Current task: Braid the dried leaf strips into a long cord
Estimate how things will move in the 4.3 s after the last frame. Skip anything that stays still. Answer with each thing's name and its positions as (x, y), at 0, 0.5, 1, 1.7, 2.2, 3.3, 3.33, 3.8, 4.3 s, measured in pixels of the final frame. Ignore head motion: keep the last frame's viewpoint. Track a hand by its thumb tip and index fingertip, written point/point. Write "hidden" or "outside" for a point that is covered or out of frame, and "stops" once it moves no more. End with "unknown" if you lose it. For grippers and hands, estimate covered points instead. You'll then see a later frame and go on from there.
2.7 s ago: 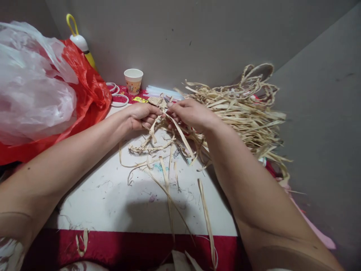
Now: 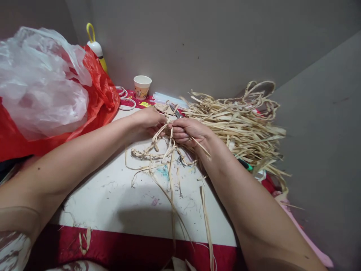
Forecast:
braided leaf cord: (158, 147) (158, 145) (157, 146) (155, 148) (161, 143) (156, 146) (156, 146) (165, 150) (167, 130)
left hand: (166, 122)/(167, 125) (167, 127)/(168, 132) (167, 132)/(166, 134) (170, 130)/(164, 127) (169, 130)/(168, 130) (165, 126)/(164, 130) (166, 125)/(164, 129) (164, 134)/(164, 133) (176, 155)/(171, 161)
right hand: (168, 126)/(173, 127) (167, 128)/(169, 132) (171, 133)/(172, 137) (163, 134)/(170, 139) (174, 113)/(179, 122) (166, 128)/(171, 130) (166, 128)/(170, 130) (165, 126)/(175, 126) (164, 126)/(171, 126)

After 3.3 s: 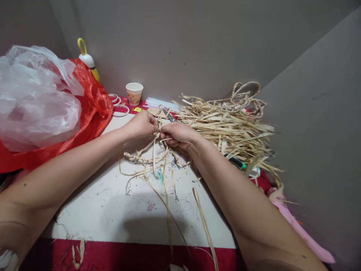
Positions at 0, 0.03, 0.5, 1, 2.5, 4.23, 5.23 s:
braided leaf cord: (149, 151) (150, 150) (159, 154) (159, 134) (150, 152) (146, 154) (150, 151)
left hand: (157, 130)/(157, 134) (158, 130)/(156, 134) (157, 138)/(157, 137) (168, 159)/(163, 165) (160, 134)/(158, 137) (161, 140)/(157, 136) (164, 136)/(155, 133)
right hand: (159, 133)/(163, 134) (159, 132)/(162, 134) (157, 130)/(167, 130) (156, 131)/(164, 130) (159, 135)/(164, 138) (152, 136)/(163, 147) (226, 254)/(209, 260)

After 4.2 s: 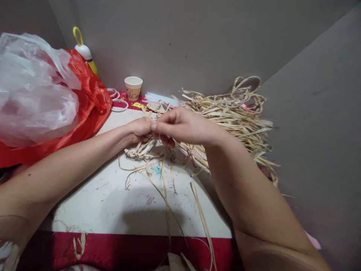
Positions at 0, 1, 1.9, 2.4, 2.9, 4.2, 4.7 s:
pale dried leaf strip: (166, 199) (166, 199) (166, 199) (176, 203) (168, 204) (206, 143) (194, 147)
right hand: (152, 131)/(163, 142) (222, 244)/(206, 250) (174, 133)/(183, 136) (173, 189)/(167, 188) (182, 199)/(163, 197) (199, 121)/(202, 116) (179, 125)/(176, 123)

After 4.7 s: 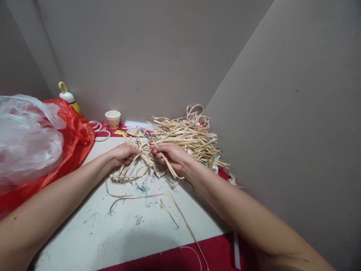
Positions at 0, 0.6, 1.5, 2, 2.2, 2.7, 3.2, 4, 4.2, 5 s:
pale dried leaf strip: (168, 164) (180, 172) (184, 182) (175, 197) (177, 203) (174, 178) (182, 162) (170, 170) hidden hidden
right hand: (154, 149)/(152, 147) (178, 164)/(175, 167) (171, 169)/(179, 176) (159, 177)/(166, 182) (162, 179)/(166, 185) (176, 160)/(180, 161) (178, 146)/(176, 145) (155, 145)/(159, 147) (147, 170)/(149, 175) (185, 156)/(186, 161)

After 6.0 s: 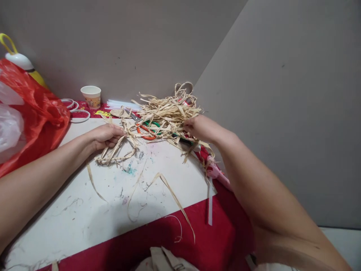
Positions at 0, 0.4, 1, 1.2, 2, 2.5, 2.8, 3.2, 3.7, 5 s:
long dried leaf strip: (178, 202) (173, 197) (135, 197) (140, 184) (140, 144) (137, 137) (133, 119) (141, 148) (141, 152) (138, 152)
right hand: (186, 128)/(188, 132) (168, 187)/(173, 189) (145, 197)/(137, 191) (150, 182)/(150, 186) (135, 127)/(134, 132) (131, 123)/(134, 123) (127, 99)/(128, 99) (135, 130)/(136, 130) (130, 132)/(135, 135) (130, 136)/(129, 137)

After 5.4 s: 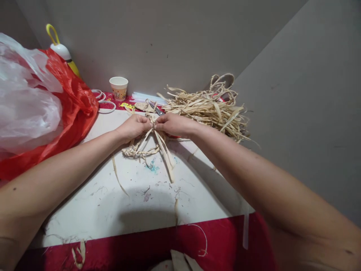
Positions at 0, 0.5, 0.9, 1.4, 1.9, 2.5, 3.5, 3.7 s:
left hand: (155, 126)/(148, 130) (153, 129)/(151, 135) (153, 132)/(150, 135) (152, 133)/(149, 135) (150, 133)/(149, 136) (153, 139)/(154, 143) (145, 129)/(144, 132) (152, 129)/(153, 132)
right hand: (156, 130)/(160, 132) (153, 132)/(152, 133) (152, 133)/(153, 137) (150, 132)/(156, 134) (150, 132)/(154, 136) (149, 131)/(156, 132) (151, 131)/(155, 132) (151, 130)/(160, 131)

